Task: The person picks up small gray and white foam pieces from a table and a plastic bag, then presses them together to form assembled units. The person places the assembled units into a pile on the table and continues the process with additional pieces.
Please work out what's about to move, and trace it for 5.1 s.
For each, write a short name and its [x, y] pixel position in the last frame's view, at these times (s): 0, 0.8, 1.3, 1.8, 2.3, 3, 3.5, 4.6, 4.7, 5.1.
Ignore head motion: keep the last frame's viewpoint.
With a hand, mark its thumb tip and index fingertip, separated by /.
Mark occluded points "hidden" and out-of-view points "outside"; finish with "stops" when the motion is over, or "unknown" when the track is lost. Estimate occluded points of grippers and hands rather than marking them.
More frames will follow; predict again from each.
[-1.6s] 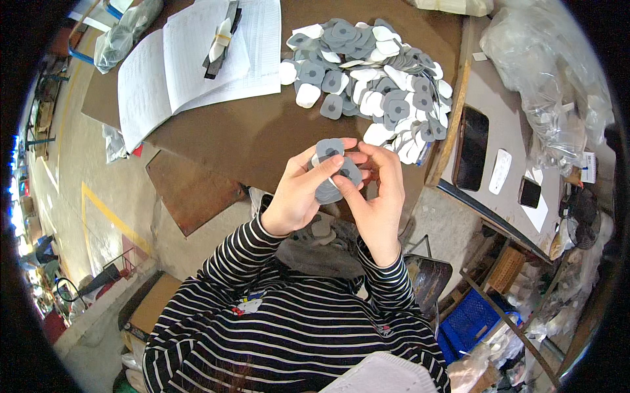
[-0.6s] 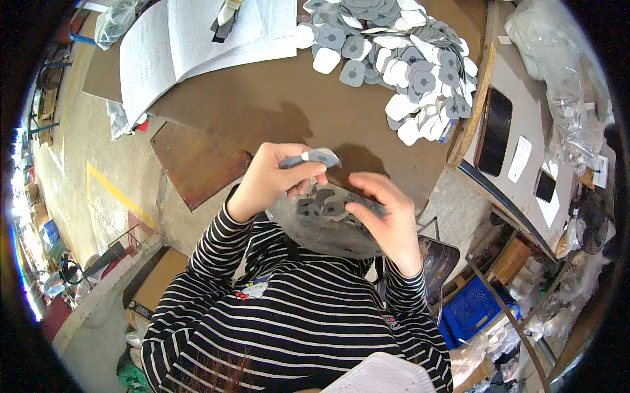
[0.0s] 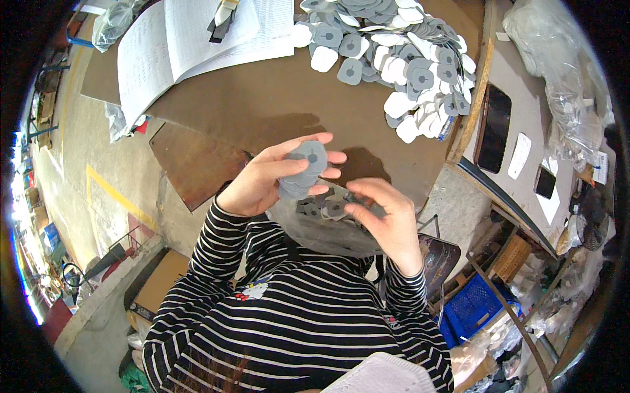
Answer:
stack of gray foam pieces: [303, 168] [325, 180] [309, 157] [328, 173] [311, 163] [331, 172] [316, 165] [320, 186] [330, 186] [323, 174]
left hand: [310, 158]/[329, 138] [340, 171]/[350, 159] [300, 135]/[326, 130] [337, 174]/[350, 151] [315, 145]/[333, 120] [341, 174]/[343, 164] [321, 162]/[339, 135] [330, 192]/[344, 131] [341, 196]/[354, 136] [329, 165]/[340, 113]
right hand: [352, 204]/[354, 182] [362, 183]/[362, 168] [352, 206]/[352, 188] [361, 175]/[365, 162] [359, 200]/[359, 182] [365, 190]/[365, 179] [360, 199]/[365, 171] [361, 195]/[367, 175] [356, 192]/[363, 172] [369, 202]/[367, 184]

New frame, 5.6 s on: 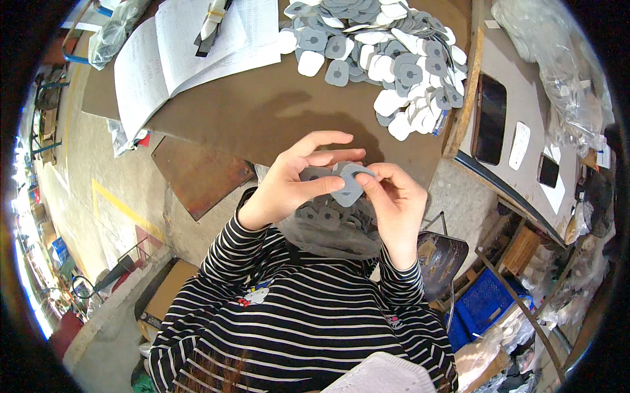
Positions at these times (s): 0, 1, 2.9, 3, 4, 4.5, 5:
stack of gray foam pieces: [321, 177] [304, 175] hidden hidden hidden hidden hidden
stack of gray and white foam pieces: hidden hidden [353, 163] [353, 163] [332, 151] [318, 145] [330, 169]
left hand: [341, 186]/[349, 142] [305, 159]/[321, 155] [360, 166]/[371, 149] [361, 168]/[369, 154] [344, 152]/[349, 137] [321, 142]/[332, 124] [344, 173]/[354, 154]
right hand: [359, 179]/[361, 173] [354, 214]/[356, 198] [368, 170]/[375, 141] [366, 171]/[373, 144] [382, 160]/[387, 150] [366, 198]/[369, 176] [370, 176]/[374, 168]

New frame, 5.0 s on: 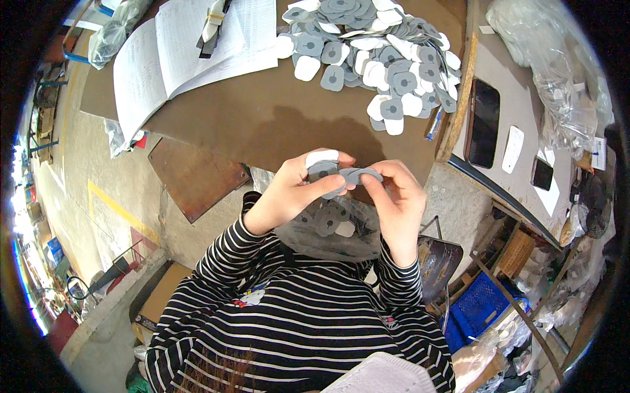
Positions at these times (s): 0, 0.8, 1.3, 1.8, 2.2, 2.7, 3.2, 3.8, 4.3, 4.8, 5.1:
stack of gray and white foam pieces: [325, 172] [334, 195] [330, 173] [315, 176] [323, 187] [328, 187] [334, 221] hidden hidden hidden hidden
small bunch of foam pieces: [320, 73] [320, 73] [320, 73] [320, 73] [320, 73] [320, 73] [320, 73] [314, 72] [316, 151] [255, 187] [249, 184]
few white and gray foam pieces: [393, 116] [393, 116] [393, 116] [393, 116] [393, 116] [393, 116] [393, 116] [393, 116] [393, 116] [401, 117] [402, 166]
left hand: [339, 176]/[348, 158] [343, 198]/[356, 190] [331, 174]/[345, 160] [323, 177]/[334, 141] [338, 192]/[344, 143] [331, 194]/[310, 112] [332, 112]/[311, 55] [316, 78]/[296, 53] [317, 161]/[320, 144] [281, 189]/[287, 168] [268, 182]/[273, 171]
right hand: [364, 179]/[368, 171] [358, 176]/[358, 165] [365, 196]/[366, 176] [362, 206]/[360, 195] [357, 187]/[357, 176] [353, 200]/[354, 182] [344, 220]/[345, 208] [376, 199]/[376, 177] [390, 197]/[393, 178] [399, 120]/[405, 103] [408, 168]/[410, 148]

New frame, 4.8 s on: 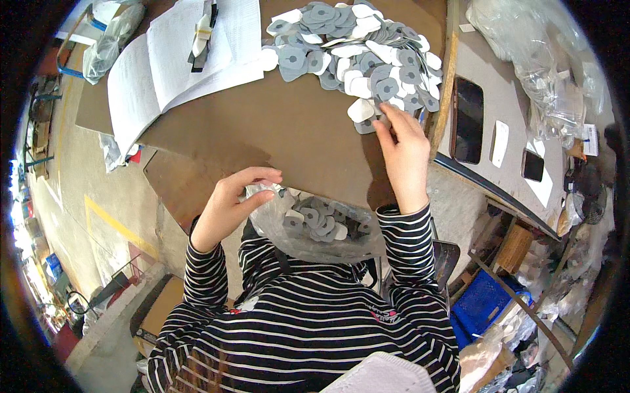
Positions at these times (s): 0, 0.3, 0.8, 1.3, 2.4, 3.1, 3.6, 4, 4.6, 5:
clear plastic bag of foam pieces: [317, 222] [320, 224] [309, 223] [307, 256] [203, 175] [268, 120] [277, 78] [288, 71] [284, 73] [164, 190]
few white and gray foam pieces: [384, 120] [388, 167] [332, 216] hidden hidden hidden hidden hidden hidden hidden
left hand: [272, 196]/[277, 176] [260, 190]/[264, 179] [266, 203]/[262, 180] [245, 248]/[269, 218] [143, 119]/[155, 36] [199, 81]/[216, 61] [229, 115]/[227, 68] [211, 90]/[217, 38] [125, 75]/[135, 62] [75, 161]/[86, 165]
right hand: [383, 123]/[389, 106] [394, 169]/[395, 150] [381, 236]/[385, 218] [402, 257]/[392, 249] [441, 154]/[463, 109] [356, 70]/[362, 23] [349, 48]/[353, 10] [367, 46]/[371, 14] [473, 57]/[457, 37] [528, 136]/[533, 129]

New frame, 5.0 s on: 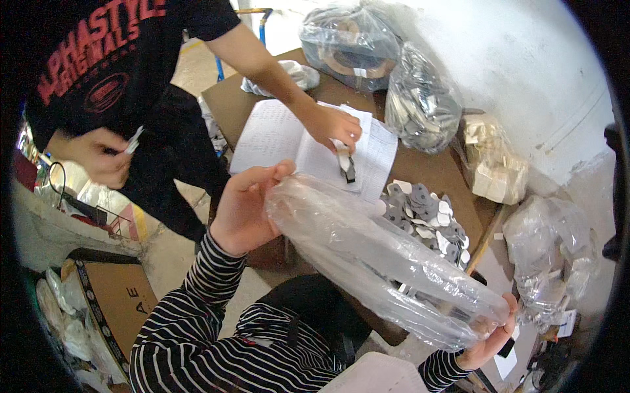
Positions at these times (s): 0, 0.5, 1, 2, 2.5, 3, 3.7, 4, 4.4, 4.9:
clear plastic bag of foam pieces: [384, 263] [381, 273] [380, 273] [384, 261] [366, 267] [373, 268] [383, 263] [375, 237] [358, 229] [342, 195]
left hand: [269, 165]/[275, 177] [261, 166]/[269, 172] [260, 165]/[269, 171] [324, 176]/[339, 189] [312, 184]/[333, 194] [363, 196]/[360, 167] [411, 257]/[416, 231] [402, 256]/[408, 231] [381, 238]/[386, 213] [351, 212]/[353, 185]
right hand: [501, 311]/[505, 306] [502, 328]/[506, 326] [514, 329]/[514, 322] [430, 303]/[447, 291] [389, 306]/[415, 281] [384, 309]/[402, 300] [417, 270]/[413, 271] [391, 252]/[385, 250] [387, 250]/[393, 241] [337, 220]/[345, 207]

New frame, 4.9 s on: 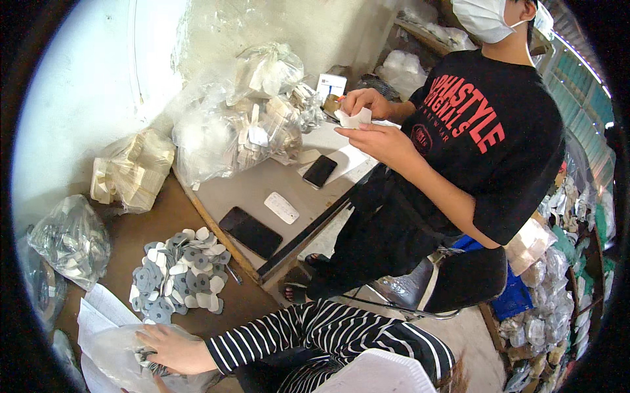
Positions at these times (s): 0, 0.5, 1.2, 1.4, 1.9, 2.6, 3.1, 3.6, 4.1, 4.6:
clear plastic bag of foam pieces: [143, 362] [143, 370] [119, 356] [124, 353] [123, 352] [123, 352] [123, 352] [123, 352] [123, 352] [153, 341]
pile of gray and white foam pieces: [179, 275] [179, 275] [179, 275] [179, 275] [179, 275] [179, 275] [180, 264] [185, 248] [170, 259] [170, 259]
left hand: [156, 356]/[136, 346] [112, 389]/[91, 380] [110, 374]/[94, 368] [148, 385]/[123, 376] [139, 390]/[120, 381] [171, 304]/[139, 306] [161, 270]/[140, 271] [163, 241]/[146, 238] [157, 343]/[131, 331] [210, 361]/[204, 352]
right hand: [166, 367]/[154, 359] [162, 344]/[140, 335] [170, 369]/[140, 333] [177, 368]/[148, 332] [193, 370]/[165, 353] [225, 311]/[204, 273] [202, 293]/[187, 275] [223, 322]/[200, 309] [204, 296]/[180, 285] [211, 354]/[195, 355]

